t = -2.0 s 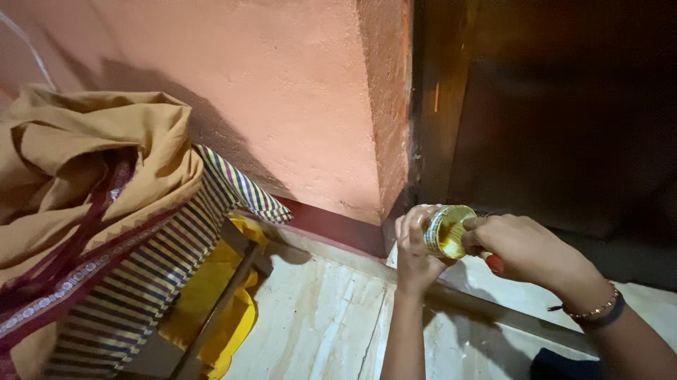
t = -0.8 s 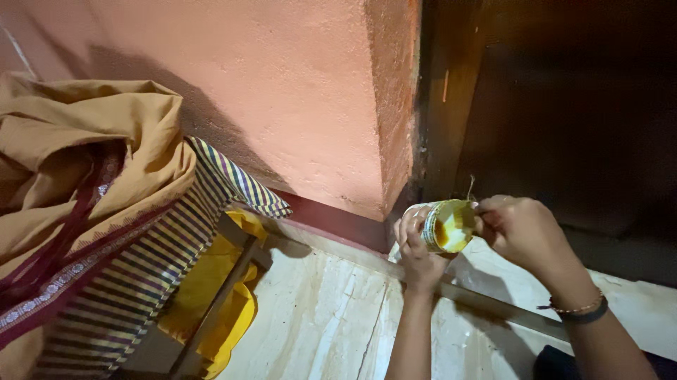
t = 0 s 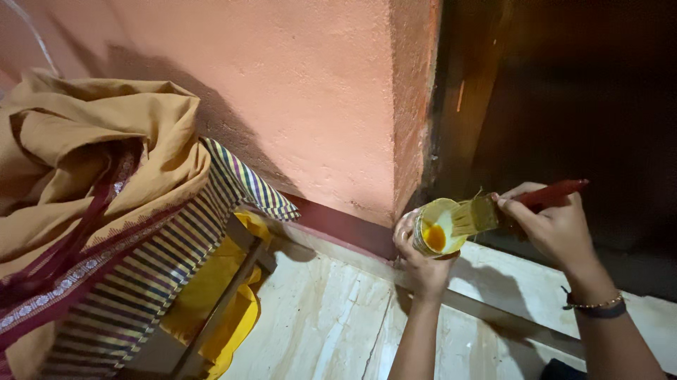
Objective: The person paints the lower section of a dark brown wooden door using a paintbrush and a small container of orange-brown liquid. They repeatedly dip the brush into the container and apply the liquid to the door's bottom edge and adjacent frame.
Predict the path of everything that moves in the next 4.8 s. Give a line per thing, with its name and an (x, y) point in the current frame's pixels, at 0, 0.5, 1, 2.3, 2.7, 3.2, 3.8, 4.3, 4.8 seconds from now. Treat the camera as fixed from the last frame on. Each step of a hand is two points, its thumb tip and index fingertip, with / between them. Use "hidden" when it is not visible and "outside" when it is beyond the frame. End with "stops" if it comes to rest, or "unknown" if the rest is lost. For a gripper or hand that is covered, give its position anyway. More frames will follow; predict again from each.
small cup of orange liquid: (438, 228) (420, 238) (414, 240) (424, 249) (425, 247) (426, 249) (424, 248) (423, 249) (414, 253)
red-handled paintbrush: (508, 205) (487, 182) (476, 186) (498, 136) (450, 189) (493, 120) (466, 182) (486, 96) (431, 150)
left hand: (461, 243)/(407, 222) (444, 246)/(393, 239) (439, 247)/(387, 243) (449, 258)/(399, 248) (449, 258)/(398, 247) (450, 261)/(401, 247) (450, 258)/(398, 247) (447, 260)/(396, 247) (439, 259)/(389, 248)
right hand: (504, 199)/(501, 203) (483, 185)/(478, 177) (479, 196)/(480, 188) (495, 141)/(491, 132) (458, 211)/(447, 196) (490, 128)/(490, 118) (464, 205)/(462, 187) (486, 100)/(487, 95) (426, 164)/(430, 153)

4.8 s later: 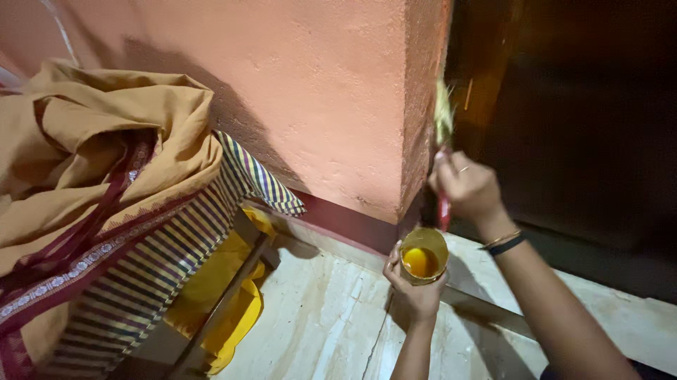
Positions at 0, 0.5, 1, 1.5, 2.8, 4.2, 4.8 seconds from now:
small cup of orange liquid: (422, 256) (424, 266) (413, 266) (408, 259) (407, 263) (406, 265) (419, 264)
red-handled paintbrush: (443, 153) (434, 182) (431, 205) (443, 213) (441, 226) stops
left hand: (448, 264)/(396, 251) (445, 283)/(396, 262) (435, 281)/(389, 264) (431, 271)/(382, 259) (428, 273)/(382, 261) (429, 272)/(381, 264) (442, 276)/(394, 262)
right hand: (438, 167)/(442, 156) (423, 197)/(432, 190) (419, 217)/(429, 218) (441, 228)/(445, 221) (440, 233)/(441, 233) (454, 236)/(451, 226) (449, 238)/(445, 228)

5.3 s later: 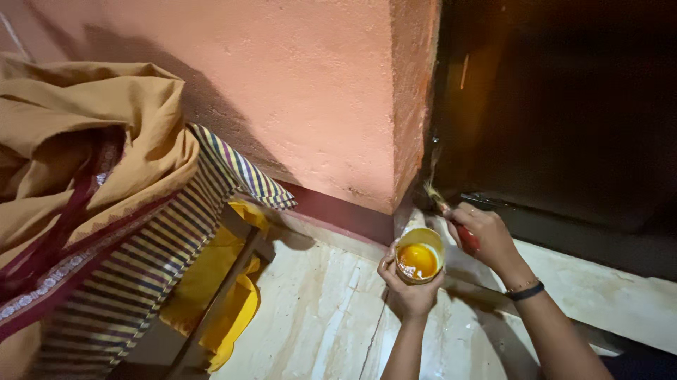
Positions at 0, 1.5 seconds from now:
small cup of orange liquid: (419, 256) (470, 239)
red-handled paintbrush: (450, 216) (550, 253)
left hand: (443, 266)/(393, 253) (490, 262)/(439, 220)
right hand: (450, 223)/(451, 216) (537, 262)/(535, 253)

